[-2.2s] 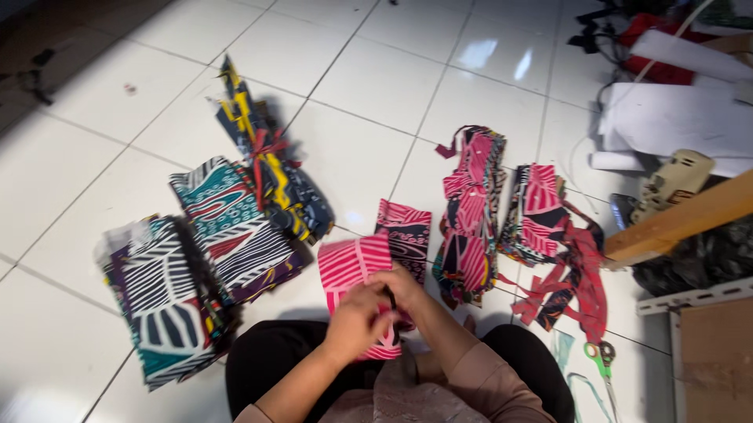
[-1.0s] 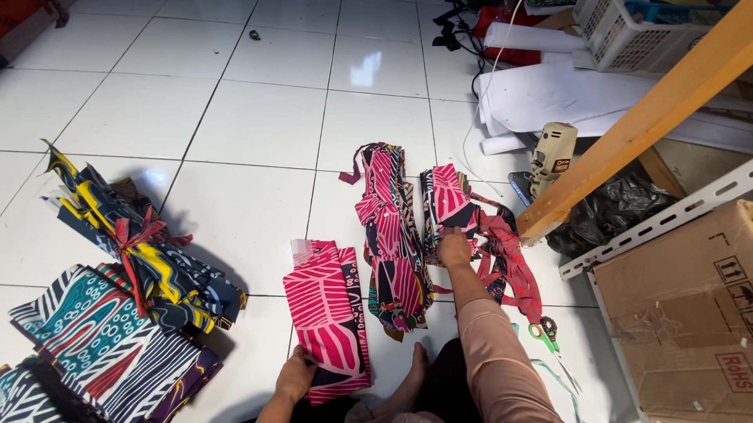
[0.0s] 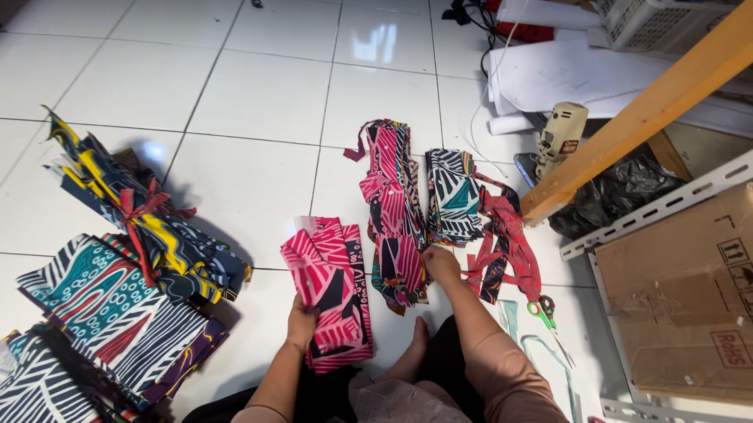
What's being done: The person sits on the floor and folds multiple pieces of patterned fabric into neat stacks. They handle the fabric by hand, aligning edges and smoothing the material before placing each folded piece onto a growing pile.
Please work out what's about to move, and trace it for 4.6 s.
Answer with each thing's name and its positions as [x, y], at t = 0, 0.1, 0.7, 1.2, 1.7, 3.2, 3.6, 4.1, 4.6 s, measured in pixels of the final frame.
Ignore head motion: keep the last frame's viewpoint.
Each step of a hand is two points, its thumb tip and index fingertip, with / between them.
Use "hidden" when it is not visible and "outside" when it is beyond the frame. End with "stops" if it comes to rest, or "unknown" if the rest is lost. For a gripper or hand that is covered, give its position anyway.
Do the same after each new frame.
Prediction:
pink striped fabric bundle: [333, 300] [332, 297] [319, 392] stops
long pink patterned fabric strips: [389, 206] [389, 206] [393, 206] [391, 206] [389, 209] [383, 209] [376, 265] [343, 302] [329, 308]
left hand: [319, 305]/[308, 283] [324, 307]/[315, 285] [359, 284]/[356, 276] [389, 264]/[380, 265] [378, 253]/[375, 256] [386, 235]/[371, 213] [381, 316]/[359, 275] [296, 269]/[324, 261] [308, 311]/[322, 302]
right hand: [417, 252]/[417, 252] [420, 258]/[420, 258] [421, 240]/[413, 242] [425, 237]/[414, 239] [422, 239]/[420, 242] [397, 205]/[387, 207] [383, 192]/[378, 189] [340, 295]/[336, 281] [325, 340]/[328, 314]

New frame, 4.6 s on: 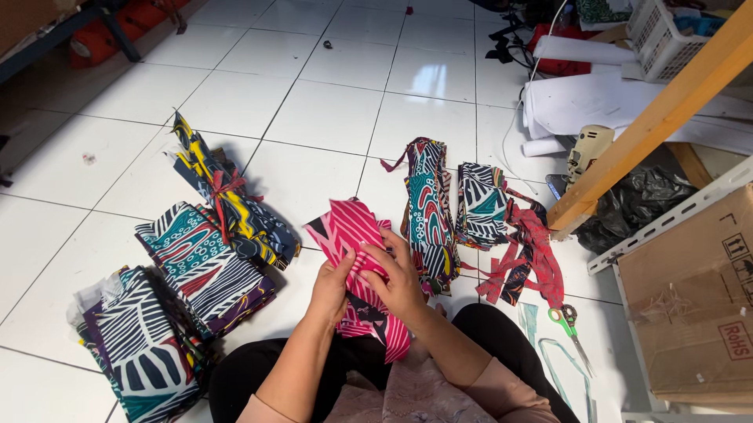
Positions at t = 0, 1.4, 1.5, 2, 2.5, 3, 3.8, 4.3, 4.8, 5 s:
pink striped fabric bundle: [356, 322] [356, 322] [356, 322] [356, 322] [356, 322] [356, 322] [357, 260] [351, 243] [358, 259] [356, 262]
long pink patterned fabric strips: [365, 268] [374, 266] [369, 258] [377, 211] [410, 226] [375, 256] [363, 267] [354, 255] [358, 266] [352, 267]
left hand: [349, 251]/[361, 248] [354, 229]/[369, 225] [349, 214]/[364, 213] [349, 172]/[370, 165] [394, 273]/[369, 212] [371, 286]/[373, 282] [349, 282]/[343, 276] [365, 270]/[347, 261] [353, 287]/[328, 273] [351, 287]/[329, 270]
right hand: [362, 271]/[366, 248] [381, 240]/[390, 235] [387, 246]/[396, 243] [410, 275]/[412, 269] [412, 227]/[418, 220] [374, 212]/[376, 194] [355, 222]/[353, 211] [343, 226]/[343, 223] [371, 246]/[385, 232] [365, 251]/[368, 238]

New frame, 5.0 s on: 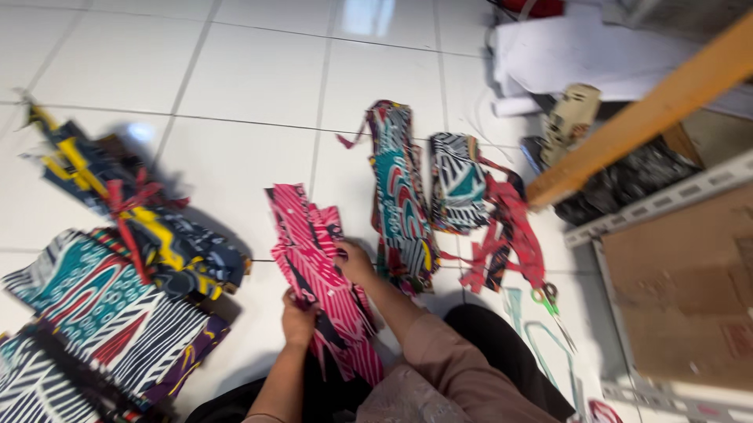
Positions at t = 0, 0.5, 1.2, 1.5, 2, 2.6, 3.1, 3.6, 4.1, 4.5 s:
pink striped fabric bundle: [322, 280] [324, 282] [326, 276] [322, 271] [301, 272] [265, 261] [301, 254] [383, 267] [332, 281] [334, 287]
red fabric tie strip: hidden [488, 253] [393, 316] [383, 347] [417, 301] [357, 315] [372, 316] [350, 326] [391, 297] [360, 293]
left hand: [318, 302]/[291, 286] [311, 300]/[282, 286] [358, 343]/[360, 344] [366, 354]/[359, 351] [302, 276]/[308, 285] [279, 276]/[272, 279] [303, 280]/[302, 269] [348, 295]/[346, 266] [302, 297]/[301, 297] [296, 298]/[288, 304]
right hand: [332, 260]/[333, 243] [464, 260]/[465, 256] [399, 282]/[412, 285] [338, 273]/[360, 267] [323, 295]/[316, 270] [367, 312]/[370, 311] [345, 269]/[331, 253] [383, 277]/[379, 269] [336, 304]/[351, 293] [370, 288]/[376, 288]

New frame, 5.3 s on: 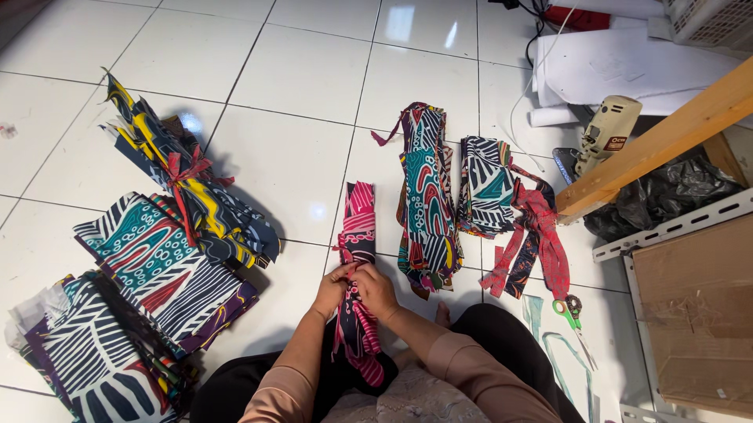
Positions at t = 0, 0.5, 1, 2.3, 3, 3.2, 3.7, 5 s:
red fabric tie strip: [352, 275] [348, 270] [347, 256] [363, 278] [363, 275] [360, 275] [363, 269] [357, 284]
left hand: [347, 286]/[358, 265] [360, 279]/[362, 280] [353, 270]/[349, 264] [363, 279]/[360, 279] [358, 275]/[363, 268] [350, 274]/[357, 265] [362, 279]/[364, 281] [352, 283]/[351, 276]
right hand: [358, 281]/[355, 279] [367, 273]/[355, 252] [361, 275]/[359, 271] [367, 272]/[366, 276] [370, 281]/[370, 278] [372, 279]/[374, 278] [373, 270]/[361, 261] [358, 282]/[358, 282]

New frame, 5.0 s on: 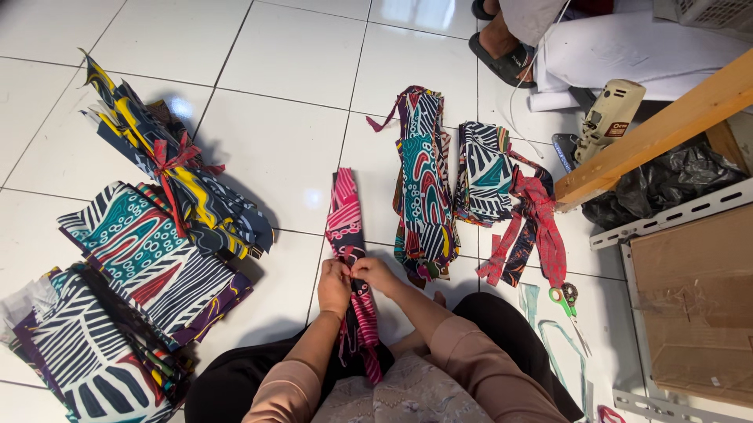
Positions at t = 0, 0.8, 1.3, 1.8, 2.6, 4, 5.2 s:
pink striped fabric bundle: [352, 270] [341, 254] [278, 285] [225, 218] [186, 165] [313, 255] [300, 263]
red fabric tie strip: [351, 273] [343, 244] [281, 284] [229, 213] [185, 152] hidden hidden
navy and yellow tied fabric bundle: [179, 165] [179, 165] [179, 165] [179, 165] [210, 162] [333, 260] [325, 262]
short teal and white fabric stack: [484, 172] [484, 172] [484, 172] [484, 172] [484, 172] [487, 177] [426, 165]
bunch of red fabric strips: [527, 226] [527, 226] [527, 226] [527, 226] [527, 226] [527, 226] [515, 215]
left hand: [346, 271]/[344, 265] [334, 256]/[338, 258] [269, 256]/[265, 253] [169, 244]/[166, 230] [212, 170]/[179, 147] [334, 244]/[310, 209] [293, 251]/[298, 249]
right hand: [352, 271]/[352, 271] [347, 259]/[360, 239] [304, 344]/[306, 307] [269, 260]/[266, 232] [215, 201]/[237, 167] [490, 178]/[519, 167] [475, 203]/[504, 192]

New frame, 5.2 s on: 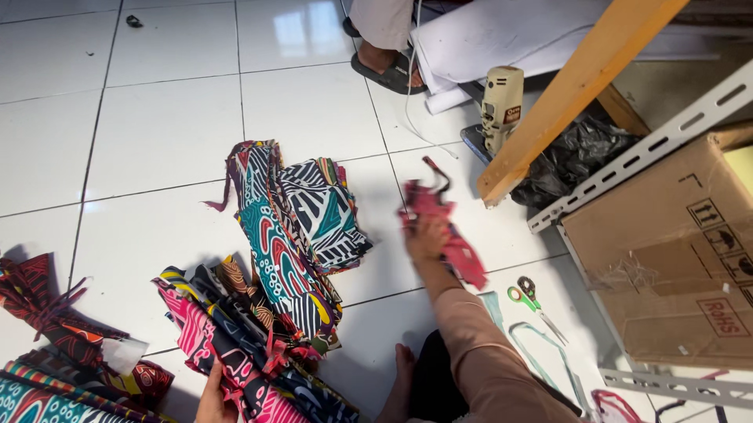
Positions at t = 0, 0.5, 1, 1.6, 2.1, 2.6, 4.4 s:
pink striped fabric bundle: [233, 364] [243, 377] [269, 385] [243, 410] [345, 296] [512, 229] [396, 354]
navy and yellow tied fabric bundle: [265, 347] [276, 361] [292, 350] [269, 367] [353, 258] [484, 222] [369, 368]
bunch of red fabric strips: [438, 229] [398, 242] stops
long teal patterned fabric stack: [280, 241] [280, 241] [280, 241] [280, 241] [280, 241] [280, 241] [247, 245]
left hand: [218, 356]/[227, 347] [224, 360]/[240, 350] [240, 362]/[254, 344] [221, 385]/[246, 362] [324, 299]/[339, 280] [460, 252]/[459, 254] outside
right hand: [399, 226]/[424, 205] [285, 355]/[294, 310] [283, 403]/[293, 353] [272, 418]/[271, 359] [380, 332]/[369, 286] [474, 278]/[489, 235] [259, 313]/[254, 279]

